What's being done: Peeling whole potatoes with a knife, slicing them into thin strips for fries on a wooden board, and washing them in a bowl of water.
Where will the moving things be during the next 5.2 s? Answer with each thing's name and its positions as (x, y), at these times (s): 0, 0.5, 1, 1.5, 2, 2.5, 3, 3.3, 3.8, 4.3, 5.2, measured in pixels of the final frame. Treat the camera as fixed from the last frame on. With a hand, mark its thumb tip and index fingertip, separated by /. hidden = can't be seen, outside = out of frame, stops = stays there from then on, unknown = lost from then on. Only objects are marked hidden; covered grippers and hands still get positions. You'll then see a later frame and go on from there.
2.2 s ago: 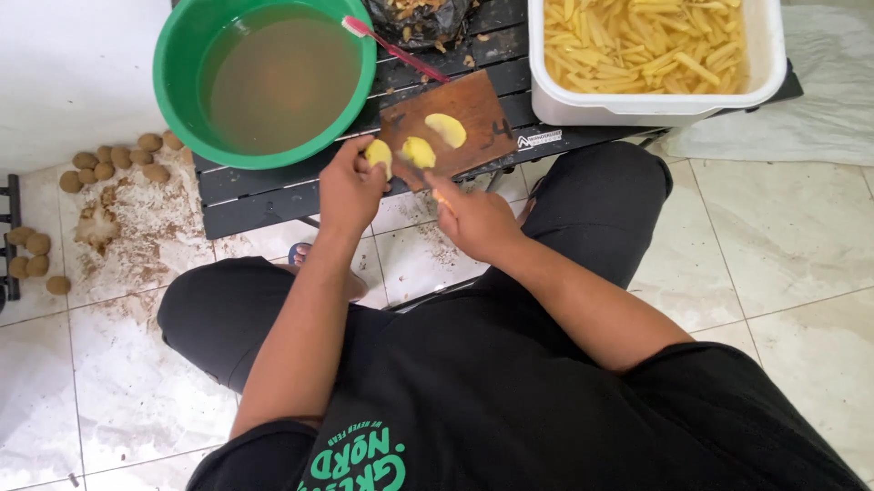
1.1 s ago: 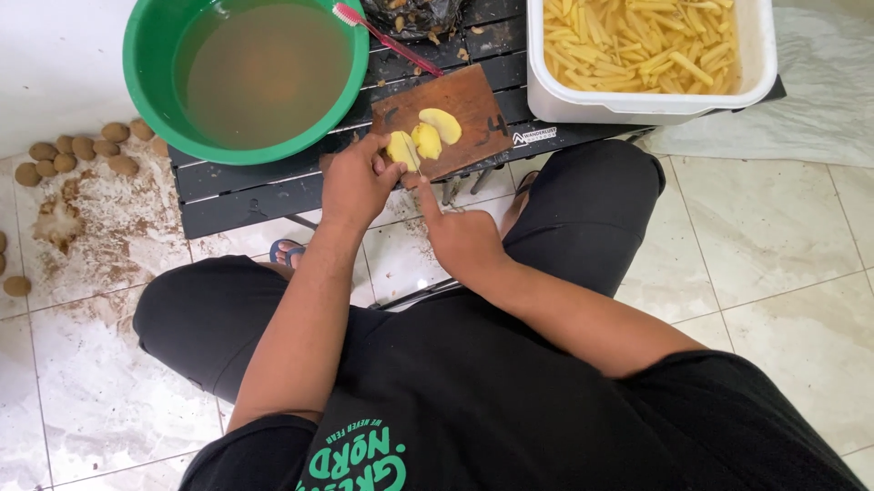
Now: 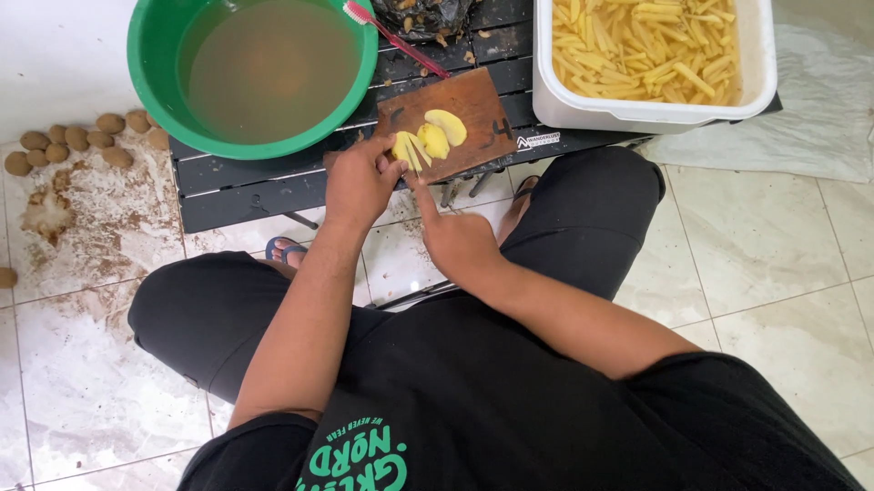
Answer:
orange-handled knife: (418, 179) (422, 160) (404, 149) (430, 191) (397, 142) (419, 191) (512, 176) (464, 198) (438, 159) (416, 147) (442, 174)
peeled potato slab: (408, 151) (407, 151) (405, 149) (407, 151) (402, 149) (409, 151) (416, 152) (420, 153) (439, 140) (448, 137) (448, 137)
small peeled potato piece: (433, 140) (433, 140) (433, 140) (433, 140) (433, 140) (433, 140) (433, 140) (433, 140) (461, 137) (469, 136) (469, 136)
oval peeled potato slice: (448, 125) (448, 125) (448, 125) (448, 125) (448, 125) (448, 125) (456, 128) (449, 90) (388, 154) (398, 149) (397, 148)
left hand: (404, 163)/(392, 140) (403, 166)/(391, 144) (397, 161)/(391, 142) (395, 161)/(390, 142) (393, 160)/(392, 145) (392, 158)/(391, 142) (449, 136)/(454, 116) (450, 98)/(439, 95) (379, 156)/(373, 133) (402, 171)/(394, 140) (398, 169)/(386, 141)
right hand: (433, 229)/(421, 181) (433, 196)/(425, 170) (415, 194)/(413, 158) (444, 229)/(434, 192) (406, 181)/(405, 155) (441, 236)/(430, 197) (522, 204)/(512, 162) (482, 229)/(467, 187) (452, 197)/(444, 161) (433, 184)/(421, 152) (459, 218)/(445, 180)

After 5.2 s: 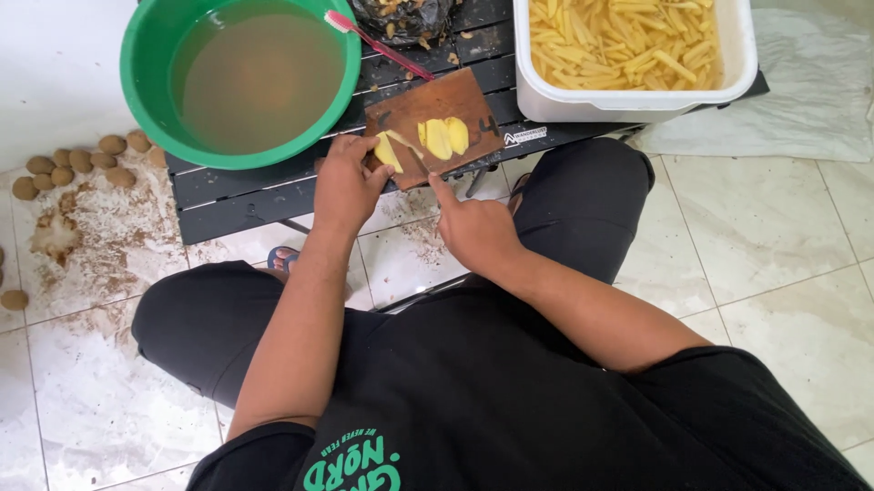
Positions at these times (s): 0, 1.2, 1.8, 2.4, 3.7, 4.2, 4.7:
orange-handled knife: (430, 173) (409, 192) (381, 140) (423, 202) (640, 57) (627, 91) (667, 53)
wooden cutting board: (432, 128) (432, 128) (432, 128) (432, 128) (488, 46) (595, 12) (565, 38)
peeled potato slab: (436, 138) (436, 138) (436, 138) (436, 138) (536, 46) (645, 9) (646, 3)
small peeled potato piece: (456, 135) (456, 135) (456, 135) (456, 135) (569, 34) outside (666, 12)
oval peeled potato slice: (388, 151) (388, 151) (384, 153) (388, 151) (468, 92) (579, 41) outside
left hand: (389, 172)/(376, 145) (383, 165)/(374, 139) (375, 166)/(370, 152) (377, 168)/(366, 150) (437, 147)/(421, 127) (541, 89)/(518, 60) (522, 105)/(499, 103)
right hand: (450, 216)/(434, 179) (440, 242)/(424, 199) (392, 180)/(396, 166) (449, 239)/(432, 198) (655, 111)/(662, 67) (653, 130)/(642, 103) (685, 93)/(676, 60)

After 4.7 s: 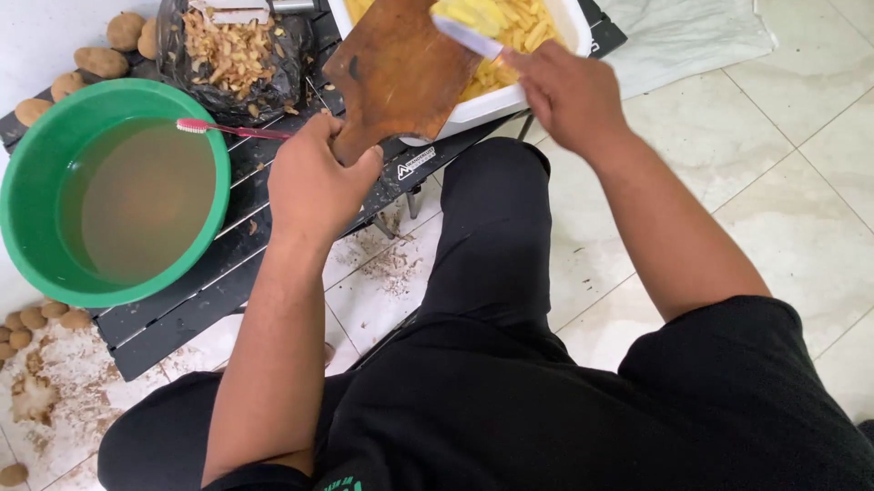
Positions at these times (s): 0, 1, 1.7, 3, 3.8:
orange-handled knife: (497, 52) (370, 156) outside hidden (306, 168)
wooden cutting board: (400, 71) (320, 201) (294, 199) stops
left hand: (369, 155)/(349, 159) (272, 270)/(251, 245) (261, 259)/(252, 230) (337, 321)/(282, 214) (200, 258)/(190, 273)
right hand: (529, 82)/(505, 57) (394, 171)/(374, 154) (530, 15)/(524, 10) (270, 116)/(207, 136) (233, 187)/(212, 183)

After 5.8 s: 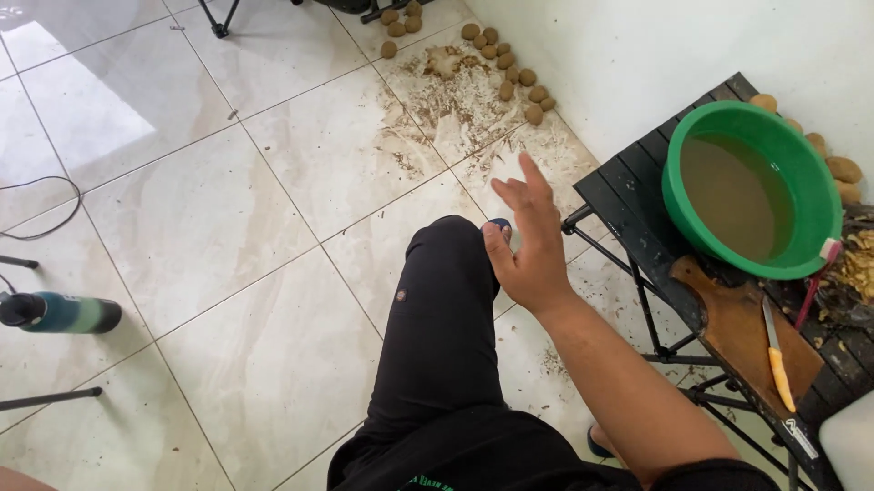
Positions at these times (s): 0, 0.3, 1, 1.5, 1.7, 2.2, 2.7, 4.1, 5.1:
right hand: (488, 223)/(491, 185) (452, 245)/(443, 212) (368, 283)/(351, 256) (506, 267)/(494, 244) (702, 280)/(678, 260) outside outside (863, 304)/(861, 297) (817, 309)/(820, 305)

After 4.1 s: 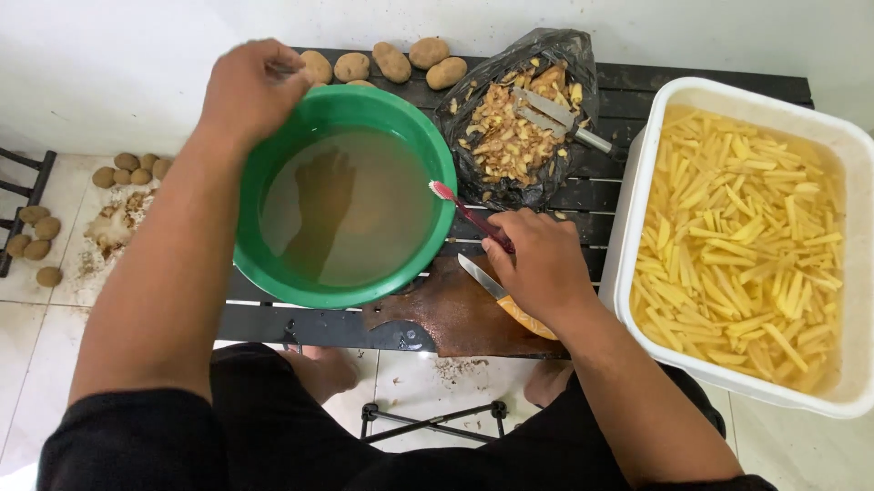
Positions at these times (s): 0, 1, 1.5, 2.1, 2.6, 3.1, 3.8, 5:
pink toothbrush: (471, 217) (468, 214) (469, 216) (455, 213) (418, 189) (375, 207) (346, 215) (345, 221)
whole unpeeled potato: hidden hidden (314, 89) (305, 221) (320, 231) (335, 228) (322, 223) (318, 220)
left hand: (310, 83)/(300, 79) (315, 94)/(290, 97) (324, 94)/(292, 84) (310, 233)/(292, 214) (328, 254)/(315, 222) (336, 250)/(324, 217) (337, 235)/(307, 221) (339, 237)/(307, 223)
right hand: (488, 243)/(490, 225) (487, 247)/(493, 231) (490, 240)/(491, 234) (473, 233)/(477, 233) (435, 202)/(426, 194) (400, 212)/(385, 206) (365, 232)/(366, 227) (363, 235)/(365, 235)

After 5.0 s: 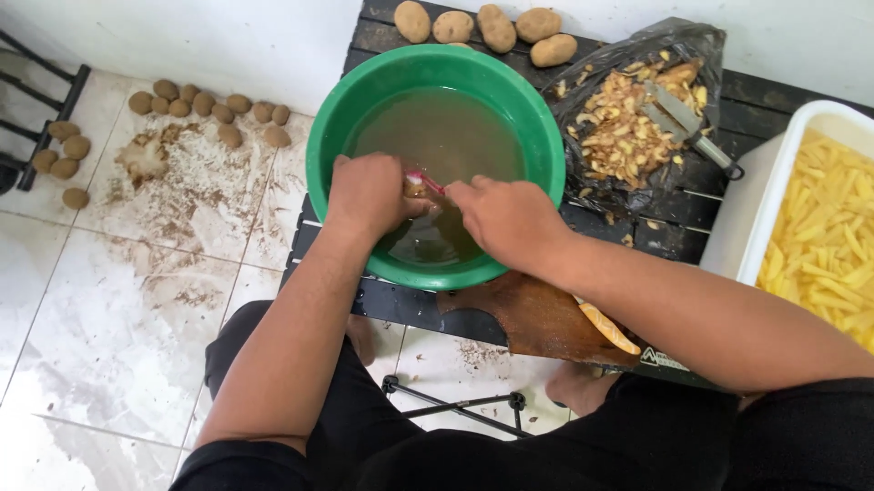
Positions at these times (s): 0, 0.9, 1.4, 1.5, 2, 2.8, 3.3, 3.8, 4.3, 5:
pink toothbrush: (448, 194) (452, 192) (457, 193) (460, 198) (465, 201) (456, 190) (460, 196) (460, 191) (451, 196) (447, 193)
left hand: (433, 209)/(397, 188) (437, 208)/(398, 188) (434, 208)/(400, 187) (439, 211)/(401, 192) (437, 210)/(404, 190) (436, 212)/(404, 191) (431, 210)/(403, 185) (431, 212)/(409, 175) (426, 208)/(404, 175) (422, 209)/(398, 176)
right hand: (471, 213)/(469, 213) (476, 213)/(479, 217) (481, 211)/(493, 223) (488, 214)/(496, 222) (487, 216)/(494, 221) (480, 208)/(487, 217) (481, 214)/(488, 218) (475, 205)/(478, 207) (475, 215)/(481, 218) (461, 201)/(459, 202)

